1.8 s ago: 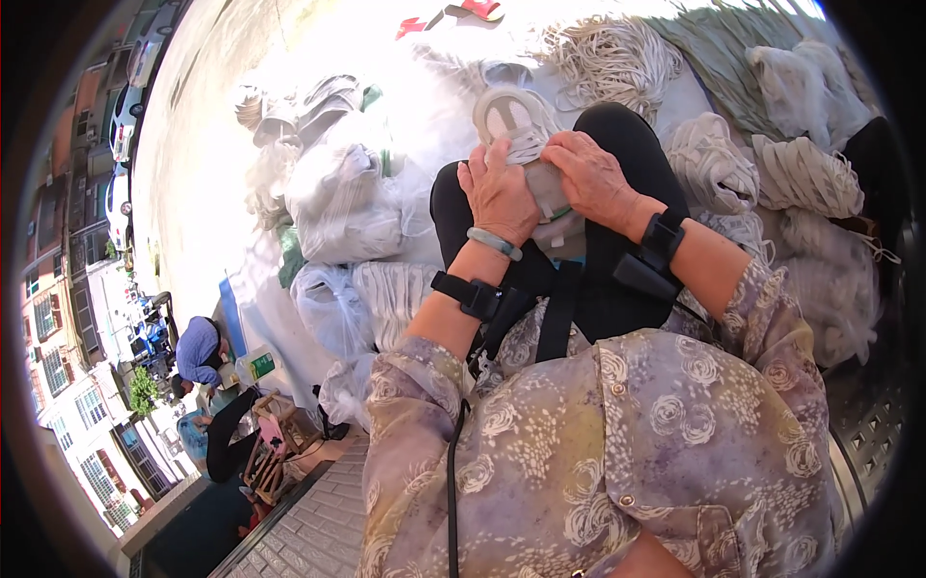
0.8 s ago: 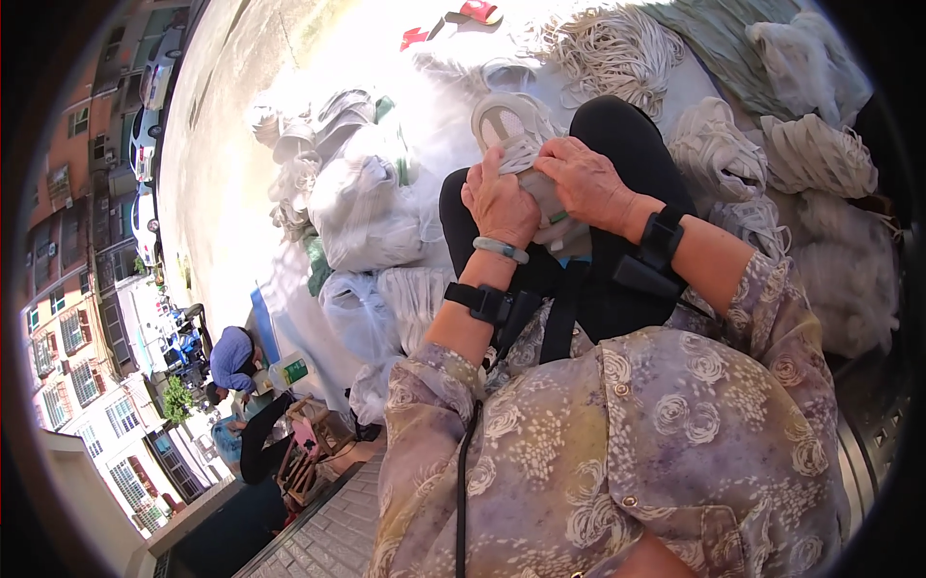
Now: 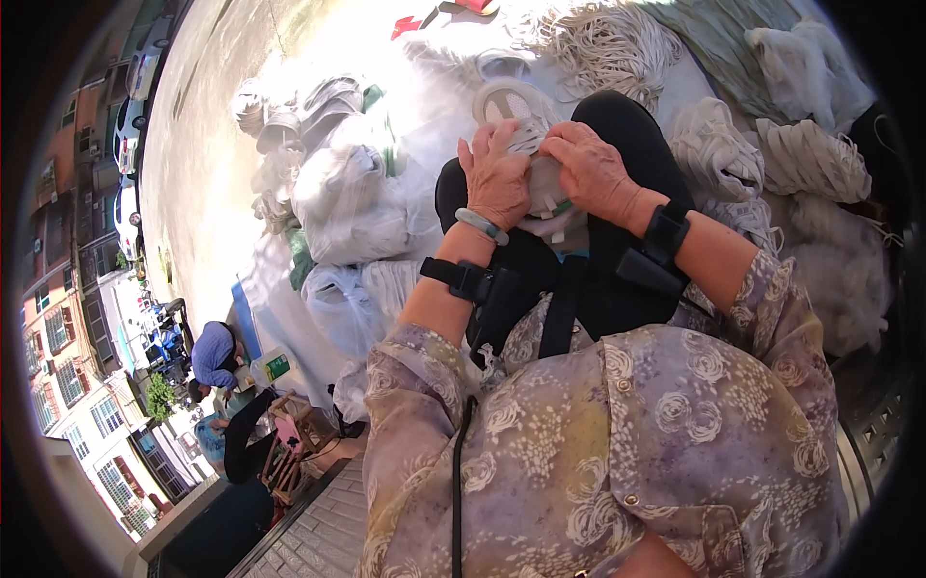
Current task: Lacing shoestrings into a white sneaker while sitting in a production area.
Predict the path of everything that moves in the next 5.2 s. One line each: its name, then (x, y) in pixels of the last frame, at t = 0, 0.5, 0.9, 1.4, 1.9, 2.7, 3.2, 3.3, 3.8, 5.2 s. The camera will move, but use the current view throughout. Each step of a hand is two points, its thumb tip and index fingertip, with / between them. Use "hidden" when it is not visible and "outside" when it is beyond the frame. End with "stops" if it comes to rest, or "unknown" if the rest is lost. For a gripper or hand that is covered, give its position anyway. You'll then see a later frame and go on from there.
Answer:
white sneaker: (530, 156) (529, 153) (525, 129) (528, 144) (528, 148) (529, 153) (516, 160) (516, 160) (516, 160) (523, 155)
white shoelace: (528, 137) (525, 138) (526, 131) (525, 135) (527, 135) (539, 144) (511, 149) (511, 148) (516, 154) (523, 147)
left hand: (526, 175)/(527, 169) (527, 177)/(522, 166) (536, 162)/(532, 146) (531, 160)/(525, 154) (531, 163)/(527, 158) (514, 162)/(508, 146) (444, 147)/(444, 133) (405, 151)/(403, 136) (460, 165)/(461, 160) (508, 175)/(498, 159)
right hand: (564, 168)/(544, 153) (555, 160)/(543, 149) (557, 158)/(545, 147) (551, 158)/(541, 151) (548, 156)/(543, 153) (618, 145)/(611, 135) (579, 164)/(571, 163) (587, 162)/(580, 160) (786, 146)/(781, 130) (560, 165)/(563, 146)

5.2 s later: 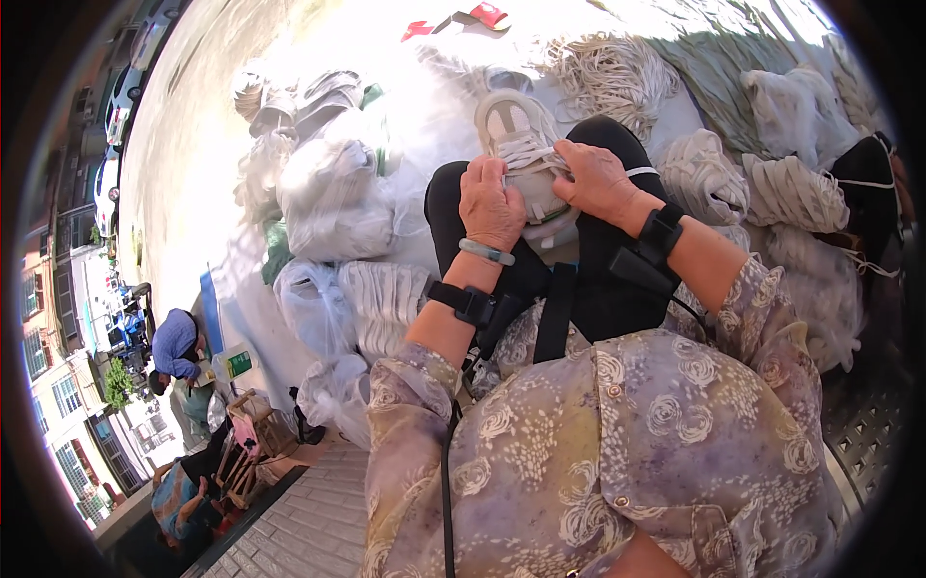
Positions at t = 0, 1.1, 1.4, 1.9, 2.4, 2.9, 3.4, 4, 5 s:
left hand: (508, 182)/(501, 165) (515, 181)/(512, 176) (458, 215)/(455, 210) (543, 166)/(538, 156) (526, 177)/(524, 167) (357, 362)/(354, 353) (492, 200)/(486, 187) (504, 198)/(495, 194) (499, 215)/(488, 224)
right hand: (561, 178)/(565, 160) (561, 177)/(555, 163) (566, 175)/(552, 152) (562, 174)/(564, 165) (563, 174)/(565, 167) (563, 179)/(568, 176) (570, 156)/(569, 149) (544, 159)/(558, 170) (553, 168)/(551, 155)

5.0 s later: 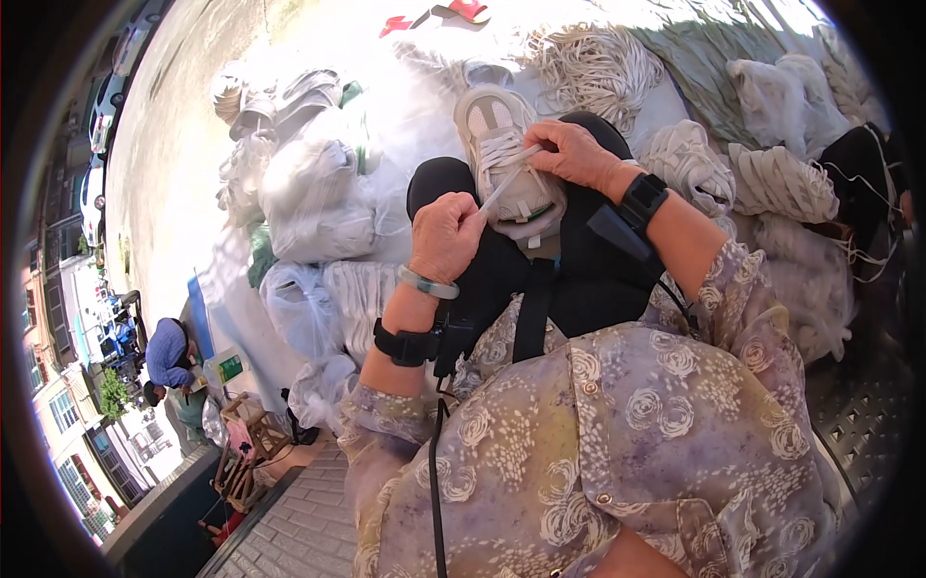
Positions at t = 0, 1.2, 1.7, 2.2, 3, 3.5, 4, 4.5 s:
white shoelace: (509, 162) (535, 164) (532, 152) (528, 158) (511, 142) (508, 140) stops
left hand: (479, 212)/(468, 222) (492, 232)/(500, 237) (488, 201)/(493, 206) (503, 193)/(502, 189) (511, 187)/(510, 174) (508, 174)/(505, 166) stops
right hand: (533, 162)/(531, 149) (720, 58)/(676, 42) unknown

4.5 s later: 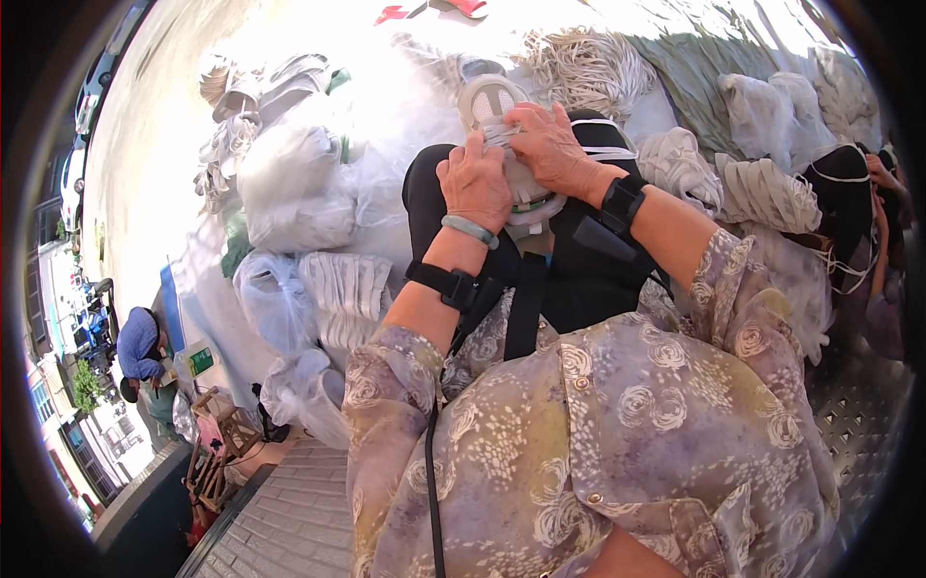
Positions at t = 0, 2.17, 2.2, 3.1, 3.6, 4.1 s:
white shoelace: (499, 134) (512, 147) (515, 145) (529, 136) (502, 147) (504, 148)
left hand: (500, 167)/(498, 158) (450, 178)/(446, 175) (430, 186)/(426, 185) (511, 158)/(507, 152) (285, 228)/(292, 238) (378, 224)/(364, 206)
right hand: (526, 157)/(517, 153) (567, 120)/(564, 112) (577, 115)/(575, 107) (600, 87)/(595, 83) (533, 144)/(525, 136) (553, 157)/(543, 141)

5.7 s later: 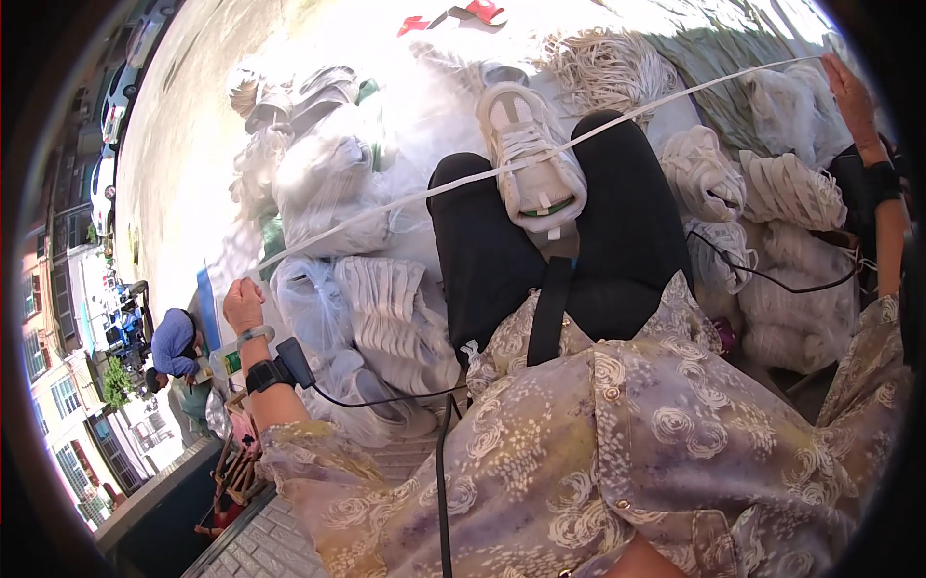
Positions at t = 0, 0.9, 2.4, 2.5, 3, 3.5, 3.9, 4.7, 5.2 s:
left hand: (261, 262)/(267, 274) (497, 155)/(504, 170) (492, 159)/(491, 160) (491, 157)/(490, 157) (497, 160)/(495, 156) (500, 163)/(497, 160) (511, 159)/(501, 159) (521, 181)/(507, 168) (509, 186)/(503, 166)
right hand: (828, 77)/(823, 68) (572, 143)/(571, 144) (569, 149)/(583, 149) (570, 153)/(585, 155) (547, 184)/(541, 183) (536, 168)/(534, 171) (536, 167)/(533, 166) (529, 165)/(528, 166) (582, 171)/(579, 169)

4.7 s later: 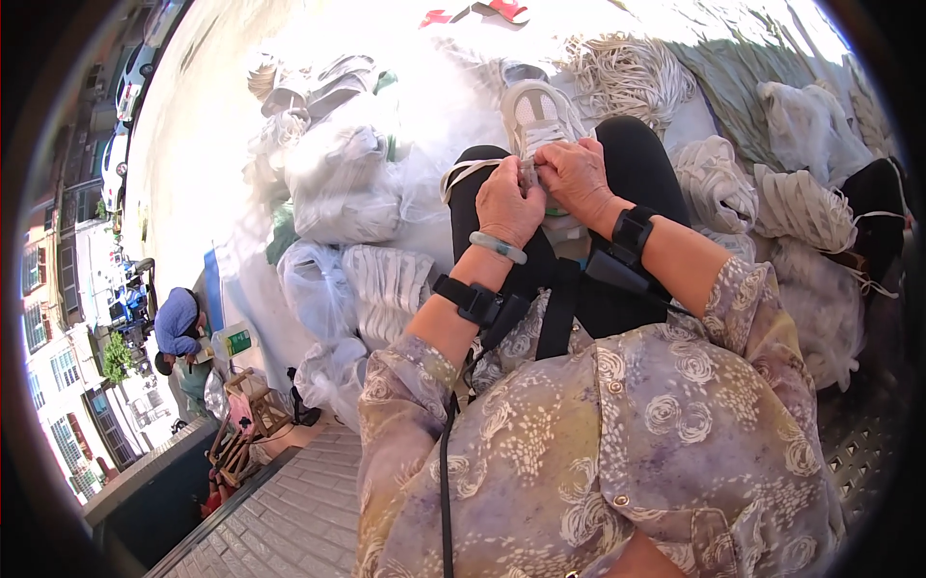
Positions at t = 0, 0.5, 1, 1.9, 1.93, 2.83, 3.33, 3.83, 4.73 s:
white shoelace: (544, 137) (538, 147) (551, 151) (544, 152) (540, 152) (548, 150) (544, 154) (545, 154) (562, 145)
left hand: (532, 180)/(519, 166) (521, 184)/(515, 164) (712, 500)/(782, 399) outside outside (475, 143)/(479, 164) (504, 178)/(501, 174) (509, 181)/(513, 160) (557, 163)/(555, 159)
right hand: (541, 164)/(540, 165) (594, 173)/(591, 171) (691, 219)/(695, 215) (644, 184)/(645, 173) (636, 185)/(635, 172) (603, 199)/(595, 179) (698, 208)/(704, 209) (742, 229)/(748, 234) (576, 177)/(584, 161)

